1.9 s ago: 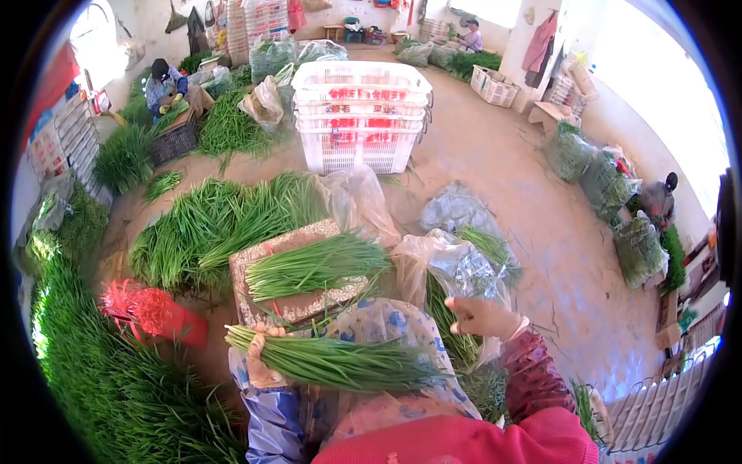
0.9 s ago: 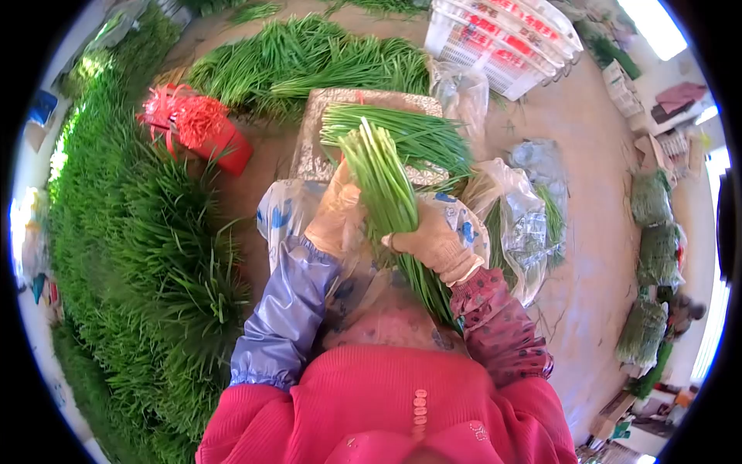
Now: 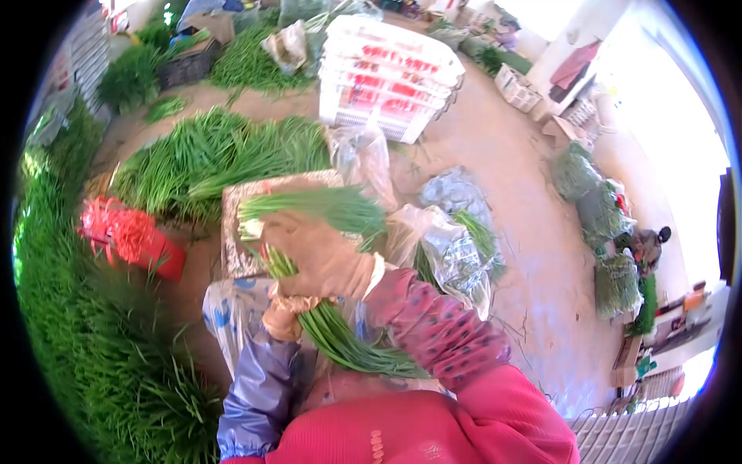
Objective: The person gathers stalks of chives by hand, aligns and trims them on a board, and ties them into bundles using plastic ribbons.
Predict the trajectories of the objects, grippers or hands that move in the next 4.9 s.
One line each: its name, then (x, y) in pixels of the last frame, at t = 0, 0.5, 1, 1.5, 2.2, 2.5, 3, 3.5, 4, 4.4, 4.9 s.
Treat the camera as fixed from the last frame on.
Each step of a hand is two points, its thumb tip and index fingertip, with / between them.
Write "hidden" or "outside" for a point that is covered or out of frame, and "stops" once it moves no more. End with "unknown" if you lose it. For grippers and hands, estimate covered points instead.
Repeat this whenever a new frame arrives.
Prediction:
bunch of green chives: (328, 328) (322, 323) (332, 325) (329, 321) (332, 317) (265, 285) (250, 281) (218, 250) (362, 198) (356, 223) (442, 219)
stack of aligned chives: (315, 206) (315, 206) (315, 206) (315, 206) (315, 206) (315, 206) (315, 206) (315, 206) (315, 206) (299, 208) (304, 217)
left hand: (319, 298)/(323, 268) (312, 282)/(307, 256) (326, 291)/(326, 265) (321, 289)/(320, 255) (309, 268)/(317, 258) (193, 252)/(190, 238) (171, 266)/(166, 254) (197, 229)/(181, 201) (271, 227)/(264, 215) (283, 219)/(282, 228) (283, 232)/(278, 233)
right hand: (284, 273)/(262, 217) (297, 276)/(294, 262) (296, 264)/(300, 255) (426, 110)/(446, 100) (270, 245)/(266, 218) (336, 320)/(320, 282) (311, 286)/(302, 249) (306, 261)/(314, 190) (365, 202)/(357, 179) (343, 217)/(343, 212) (431, 218)/(423, 210)

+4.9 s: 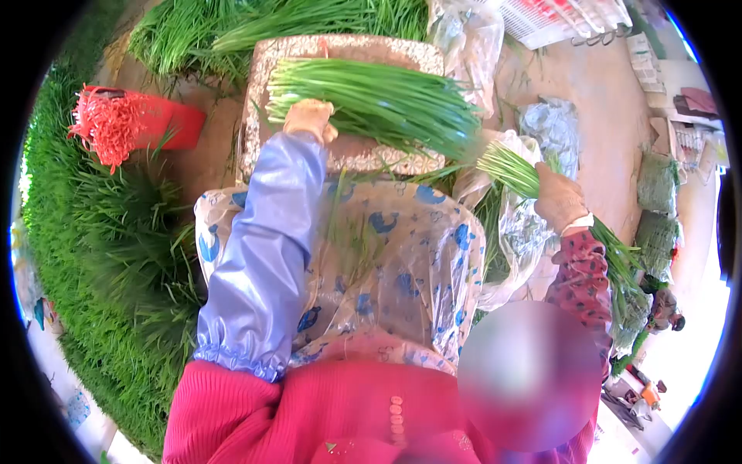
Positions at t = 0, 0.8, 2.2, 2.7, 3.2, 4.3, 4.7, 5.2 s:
bunch of green chives: (556, 200) (489, 145) hidden hidden hidden hidden hidden hidden
stack of aligned chives: (371, 100) (366, 83) (352, 96) (345, 92) (348, 95) (382, 95) (382, 97) (373, 103)
left hand: (335, 117)/(327, 114) (357, 111)/(358, 106) (380, 151)/(380, 145) (340, 144)/(337, 131) (328, 115)/(327, 118) (327, 111)/(316, 114) (313, 118)/(312, 123) (196, 135)/(195, 139)
right hand: (545, 189)/(539, 169) (465, 134)/(464, 108) (335, 109)/(333, 72) (336, 102)/(329, 59) (345, 105)/(332, 60) (346, 121)/(335, 62) (343, 119)/(334, 62) (344, 101)/(338, 73)

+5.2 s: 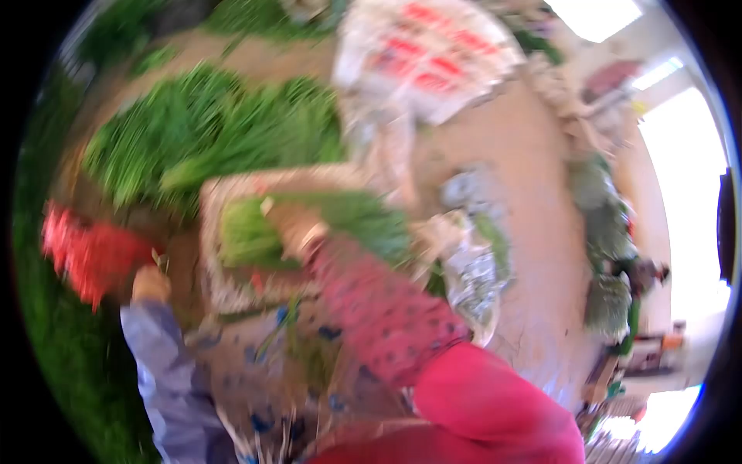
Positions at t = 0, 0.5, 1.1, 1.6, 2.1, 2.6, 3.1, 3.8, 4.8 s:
stack of aligned chives: (311, 230) (312, 227) (316, 224) (320, 223) (328, 227) stops
left hand: (163, 278)/(162, 281) (235, 272)/(243, 236) (270, 248)/(273, 201) (272, 255)/(267, 200) (256, 258)/(274, 193) (237, 303)/(246, 246) (210, 322)/(214, 269) (204, 315)/(209, 274) (208, 315)/(205, 291)
right hand: (286, 237)/(275, 211) (283, 233)/(274, 211) (320, 250)/(305, 204) (442, 317)/(450, 290) (460, 416)/(473, 405) (440, 366)/(458, 350) (432, 345)/(448, 341) (416, 347)/(431, 338) (440, 373)/(445, 362)

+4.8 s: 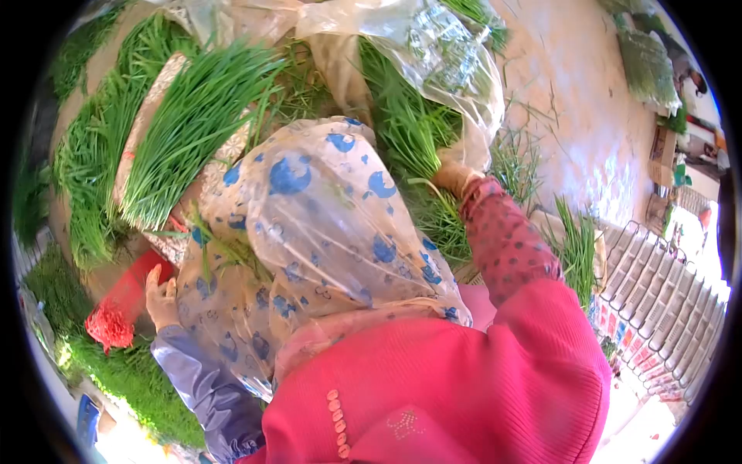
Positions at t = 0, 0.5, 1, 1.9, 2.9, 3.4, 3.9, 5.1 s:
bunch of green chives: (408, 122) (406, 92) (116, 273) (97, 302) (122, 206) (87, 215) (82, 55) (284, 322)
left hand: (170, 282)/(158, 267) (358, 332)/(276, 185) (153, 272)/(171, 206) (120, 258)/(101, 251) (155, 225)/(128, 206) (191, 202)/(187, 201) (260, 371)/(274, 331) (289, 364)/(288, 318)
right hand: (436, 190)/(441, 170) (441, 229)/(471, 155) (279, 305)/(216, 251) (95, 377)/(72, 330) (104, 230)/(109, 194) (69, 225)/(67, 206) (38, 162)/(64, 90) (415, 324)/(273, 277)

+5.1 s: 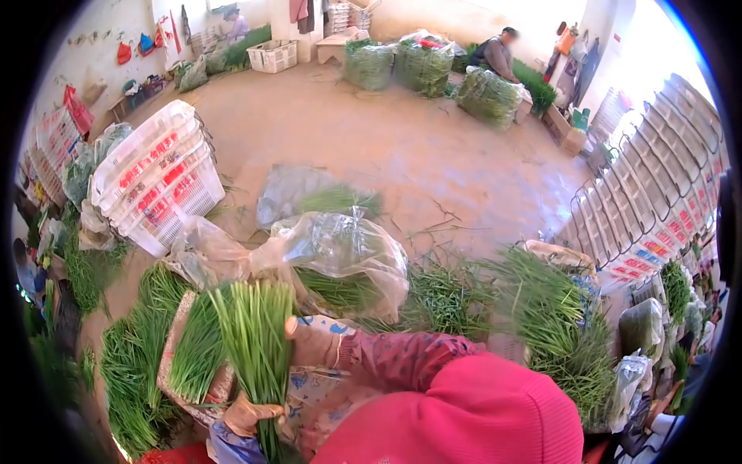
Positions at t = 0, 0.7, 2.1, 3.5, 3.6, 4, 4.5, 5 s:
bunch of green chives: (260, 360) (277, 402) (266, 410) (266, 408) (270, 404) (286, 403) (286, 405) (285, 409)
left hand: (279, 411)/(276, 387) (296, 440)/(294, 413) (284, 445)/(278, 413) (298, 428)/(282, 400) (302, 429)/(287, 402) (301, 436)/(293, 413) (298, 437)/(298, 416) (297, 439)/(290, 416)
right hand: (292, 320)/(248, 330) (366, 255)/(371, 261) (315, 344)/(296, 318) (259, 348)/(259, 343) (260, 348)/(260, 343) (388, 316)/(388, 306) (284, 361)/(257, 353) (337, 303)/(324, 288)

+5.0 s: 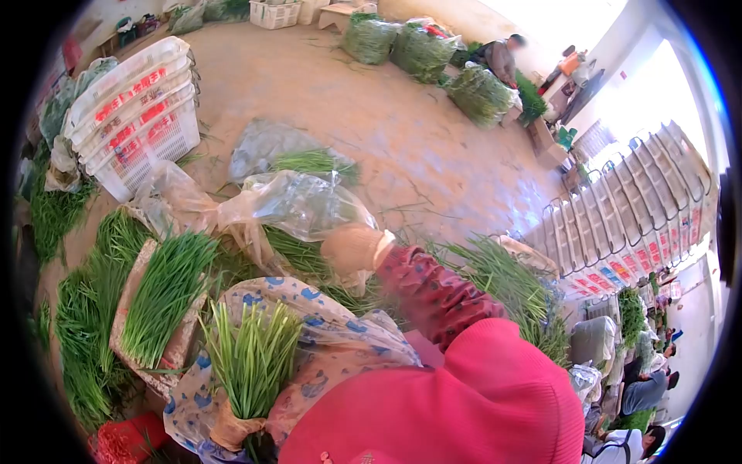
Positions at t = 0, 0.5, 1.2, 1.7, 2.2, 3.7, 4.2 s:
bunch of green chives: (252, 380) (240, 382) (223, 388) (221, 366) (240, 377) (214, 389) (192, 379)
left hand: (265, 416)/(256, 389) (266, 421)/(257, 390) (258, 426)/(248, 394) (249, 417)/(253, 391) (268, 422)/(267, 396) (250, 434)/(240, 397) (228, 427)/(223, 389)
right hand: (322, 264)/(308, 247) (212, 276)/(206, 267) (204, 332)/(202, 319) (238, 286)/(224, 286) (253, 250)/(246, 252) (370, 269)/(367, 264) (384, 159)/(381, 148)

